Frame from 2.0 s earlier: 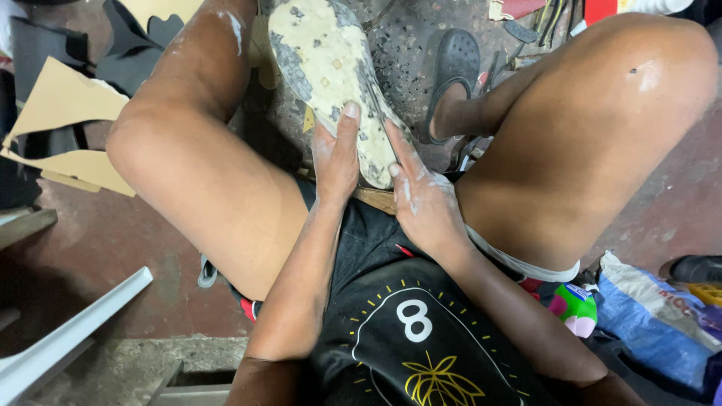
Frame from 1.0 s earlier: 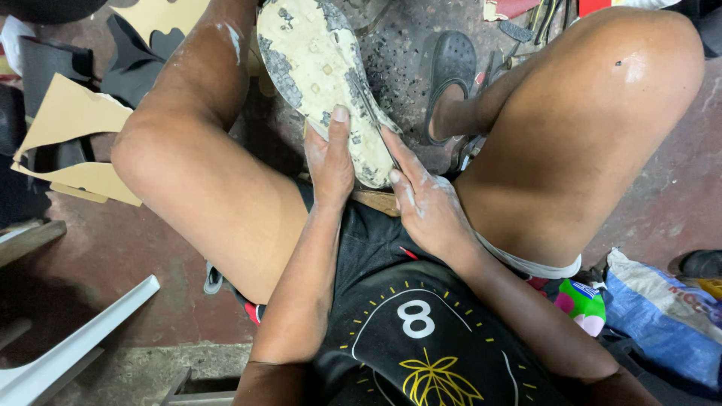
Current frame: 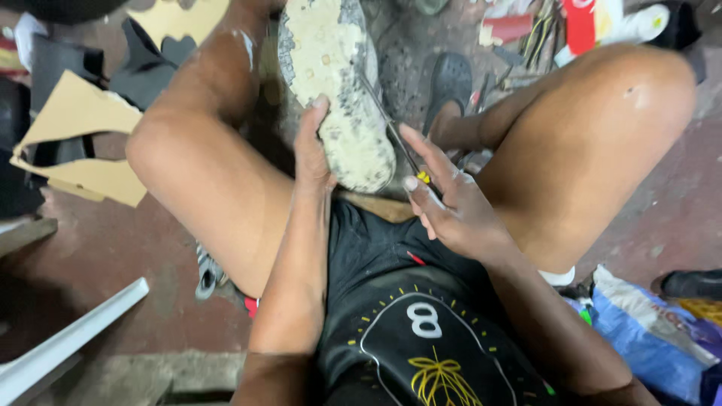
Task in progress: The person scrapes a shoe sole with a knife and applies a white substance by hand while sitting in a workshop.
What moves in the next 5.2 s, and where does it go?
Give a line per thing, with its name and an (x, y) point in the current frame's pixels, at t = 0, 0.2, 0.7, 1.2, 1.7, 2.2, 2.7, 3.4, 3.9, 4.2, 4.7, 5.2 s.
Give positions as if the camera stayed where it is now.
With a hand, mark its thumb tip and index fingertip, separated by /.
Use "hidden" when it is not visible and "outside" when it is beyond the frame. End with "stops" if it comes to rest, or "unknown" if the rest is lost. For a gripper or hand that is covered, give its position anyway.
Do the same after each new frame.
sneaker with worn cream sole: (336, 90) (328, 90) (312, 67) (314, 60) (325, 73) (328, 70) (337, 90) (340, 90) (337, 95) (339, 92) (338, 94) (347, 92)
long metal scraping tool with yellow and black handle: (404, 149) (396, 153) (350, 153) (345, 129) (348, 138) (366, 141) (373, 135) (375, 148) (383, 140) (377, 147) (388, 132) (384, 125)
left hand: (323, 103)/(346, 90) (304, 113)/(317, 75) (266, 63)/(296, 47) (269, 57)/(304, 45) (298, 72)/(317, 61) (288, 74)/(318, 62) (312, 90)/(328, 79) (311, 85)/(333, 77) (308, 94)/(334, 84) (310, 87)/(339, 83) (311, 90)/(336, 80) (320, 89)/(335, 76)
right hand: (408, 184)/(404, 132) (399, 179)/(391, 128) (377, 200)/(360, 152) (370, 173)/(353, 126) (357, 158)/(350, 109) (379, 172)/(368, 124) (376, 164)/(370, 115) (375, 169)/(369, 123) (383, 164)/(378, 116) (382, 167)/(372, 119) (385, 155)/(385, 109) (380, 146)/(381, 95)

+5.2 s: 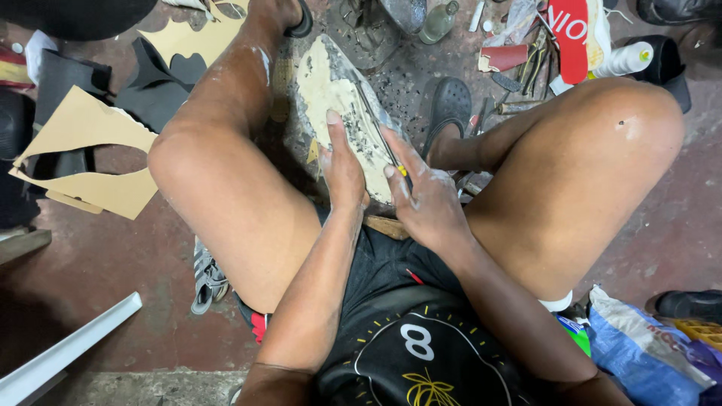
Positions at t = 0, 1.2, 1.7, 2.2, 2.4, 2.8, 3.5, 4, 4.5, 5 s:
sneaker with worn cream sole: (352, 121) (395, 130) (416, 130) (394, 141) (385, 134) (350, 124) (353, 132) (352, 129) (355, 133) (347, 132)
long metal scraping tool with yellow and black handle: (391, 153) (432, 136) (444, 147) (434, 140) (438, 142) (376, 195) (367, 200) (379, 190) (377, 201) (379, 203)
left hand: (328, 118)/(340, 106) (362, 103)/(364, 105) (378, 110)/(384, 115) (368, 94)/(395, 93) (360, 90)/(378, 90) (292, 84)/(318, 77) (295, 93)/(322, 83) (291, 91)/(321, 81) (290, 92)/(322, 80) (280, 84)/(316, 68)
right hand: (388, 172)/(388, 126) (397, 132)/(407, 108) (415, 130)/(427, 118) (401, 140)/(412, 114) (416, 135)/(445, 92) (390, 216)/(376, 181) (373, 214)/(357, 179) (388, 212)/(377, 175) (383, 216)/(371, 179) (387, 221)/(374, 187)

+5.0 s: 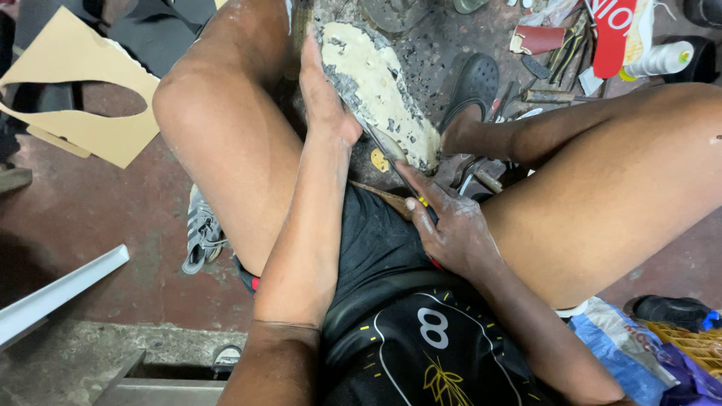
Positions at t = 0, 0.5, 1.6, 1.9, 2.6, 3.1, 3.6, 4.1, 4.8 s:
long metal scraping tool with yellow and black handle: (406, 183) (403, 181) (405, 184) (397, 184) (392, 172) (399, 181) (409, 176) stops
left hand: (309, 30)/(353, 17) (312, 42)/(350, 23) (311, 30)/(368, 21) (306, 34)/(360, 14) (324, 49)/(380, 31) (312, 40)/(380, 21) (314, 44)/(370, 22) (312, 40)/(375, 27) (316, 45)/(356, 28)
right hand: (412, 203)/(403, 163) (409, 204)/(401, 164) (410, 203)/(402, 161) (401, 207)/(395, 169) (395, 196)/(389, 150) (403, 203)/(397, 159) (412, 195)/(409, 152) (410, 199)/(401, 158) (410, 201)/(402, 160)

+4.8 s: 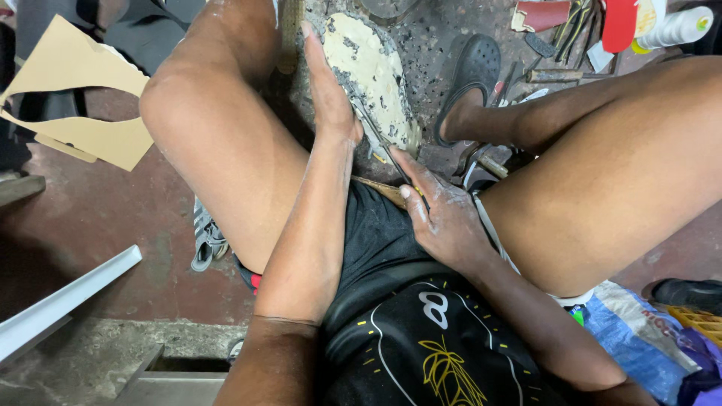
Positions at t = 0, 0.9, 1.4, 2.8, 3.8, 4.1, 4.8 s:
sneaker with worn cream sole: (371, 90) (368, 87) (382, 101) (390, 104) (393, 96) (377, 91) (381, 87)
long metal scraping tool with yellow and black handle: (400, 169) (397, 170) (402, 157) (408, 162) (393, 153) (398, 166) (402, 154)
left hand: (306, 37)/(347, 17) (298, 33)/(348, 16) (330, 48)/(372, 41) (353, 47)/(394, 49) (329, 40)/(383, 35) (322, 36)/(371, 26) (322, 42)/(379, 26)
right hand: (406, 191)/(396, 150) (407, 196)/(396, 153) (407, 185)/(398, 141) (414, 185)/(410, 143) (400, 183)/(392, 140) (403, 188)/(394, 145) (404, 176)/(397, 131)

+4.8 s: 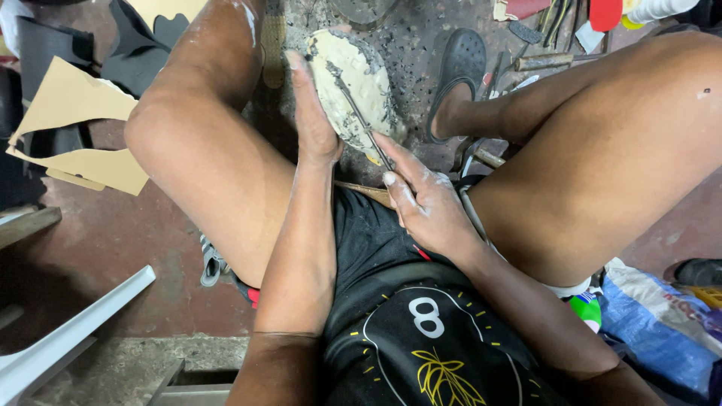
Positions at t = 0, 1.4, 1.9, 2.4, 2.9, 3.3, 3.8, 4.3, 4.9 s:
long metal scraping tool with yellow and black handle: (382, 158) (376, 161) (379, 154) (371, 154) (389, 172) (390, 165) (394, 169) (394, 170) (419, 162)
left hand: (288, 57)/(344, 32) (299, 77)/(337, 47) (288, 77)/(336, 47) (274, 74)/(328, 41) (345, 109)/(341, 44) (384, 114)/(364, 52) (371, 117)/(348, 44) (376, 114)/(354, 46) (394, 111)/(359, 51)
right hand: (387, 180)/(376, 135) (384, 186)/(375, 139) (384, 179)/(374, 134) (377, 175)/(370, 130) (394, 190)/(381, 148) (396, 190)/(386, 144) (404, 192)/(392, 148) (400, 196)/(390, 151) (424, 183)/(414, 137)

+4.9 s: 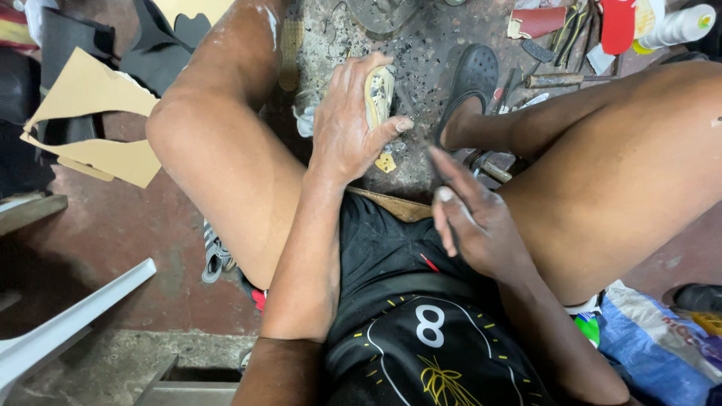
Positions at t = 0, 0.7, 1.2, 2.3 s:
long metal scraping tool with yellow and black handle: (437, 171) (420, 173) stops
left hand: (416, 120)/(384, 61) (399, 97)/(385, 54) (403, 103)/(386, 58) (402, 95)/(381, 55)
right hand: (441, 192)/(432, 147) (430, 204)/(423, 159) stops

